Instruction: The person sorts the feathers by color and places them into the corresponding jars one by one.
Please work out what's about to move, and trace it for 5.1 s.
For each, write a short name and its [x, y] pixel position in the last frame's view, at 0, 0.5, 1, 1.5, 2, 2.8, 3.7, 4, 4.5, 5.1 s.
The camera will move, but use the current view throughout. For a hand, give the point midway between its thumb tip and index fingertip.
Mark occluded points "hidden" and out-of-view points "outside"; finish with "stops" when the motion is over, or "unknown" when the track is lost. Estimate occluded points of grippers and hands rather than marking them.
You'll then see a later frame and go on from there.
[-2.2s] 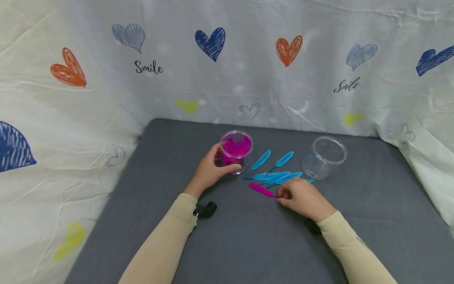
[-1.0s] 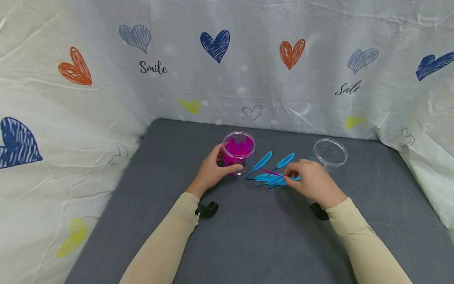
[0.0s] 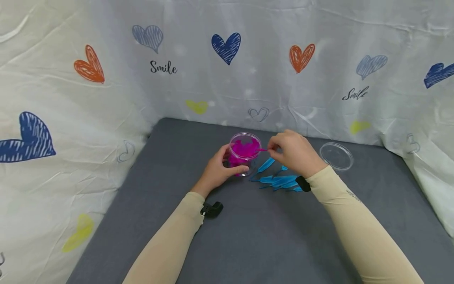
blue feather: [265, 166] [265, 166] [265, 166] [265, 166] [265, 166] [265, 166] [272, 167] [272, 168] [275, 168] [306, 145]
blue feather: [271, 180] [271, 180] [271, 180] [271, 180] [271, 180] [271, 180] [278, 177] stops
left hand: [226, 155] [228, 154] [228, 154] [227, 154] [218, 147] [241, 174] [244, 180] [241, 182] [244, 178] [274, 146]
right hand: [255, 152] [244, 150] [241, 149] [299, 146] [325, 150] [321, 152] stops

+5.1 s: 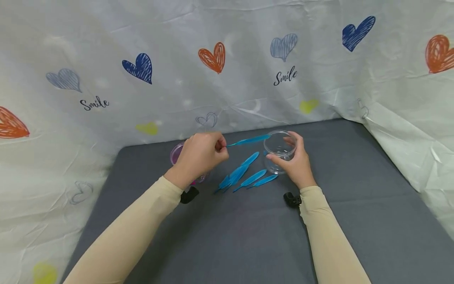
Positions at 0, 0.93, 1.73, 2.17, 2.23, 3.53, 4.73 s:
blue feather: [250, 140] [275, 147] [278, 152] stops
blue feather: [228, 180] [228, 180] hidden hidden hidden [228, 180] [231, 163]
left hand: [209, 150] [244, 144] [252, 144] [246, 143] [243, 144] [202, 192] [200, 176]

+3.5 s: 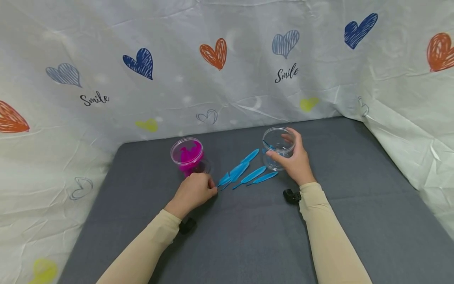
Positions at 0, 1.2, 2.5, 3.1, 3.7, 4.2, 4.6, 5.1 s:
blue feather: [228, 177] [231, 160] [259, 136] [273, 138] [277, 143] [278, 147] [277, 151] [277, 151]
left hand: [202, 189] [200, 172] [225, 138] [240, 138] [248, 141] [251, 140] [246, 139] [224, 152]

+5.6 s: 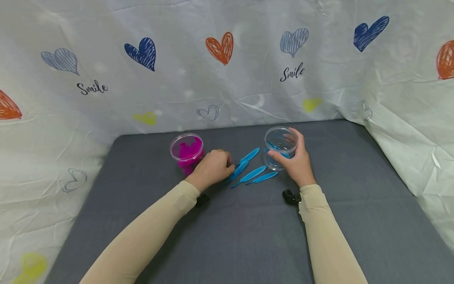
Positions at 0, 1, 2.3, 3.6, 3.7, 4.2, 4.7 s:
blue feather: [250, 156] [250, 155] [253, 133] [279, 144] [279, 144] [280, 150] [280, 150]
left hand: [218, 166] [218, 169] [218, 138] [252, 138] [253, 139] [250, 141] [232, 150]

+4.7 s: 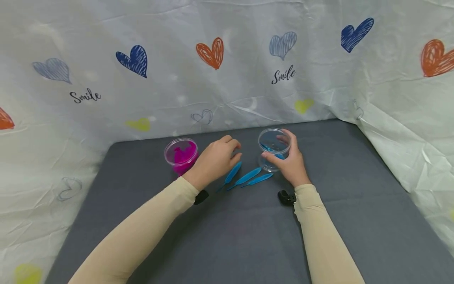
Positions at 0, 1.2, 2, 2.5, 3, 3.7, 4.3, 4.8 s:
blue feather: [232, 174] [232, 173] [233, 173] [233, 175] [238, 162] [260, 142] [269, 144] [273, 149]
left hand: [226, 153] [205, 189] [202, 190] [200, 189] [205, 174] [221, 146] [233, 142] [245, 142]

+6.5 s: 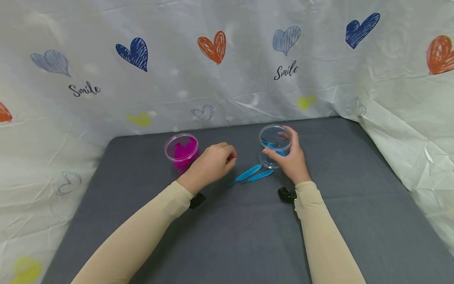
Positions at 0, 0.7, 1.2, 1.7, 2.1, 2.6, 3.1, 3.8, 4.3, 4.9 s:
blue feather: [247, 174] [247, 174] [247, 174] [247, 173] [245, 174] [238, 165] [240, 140] [261, 137] [273, 136] [274, 139]
left hand: [221, 159] [214, 180] [214, 188] [214, 187] [212, 184] [205, 172] [205, 146] [225, 136] [236, 131] [247, 132]

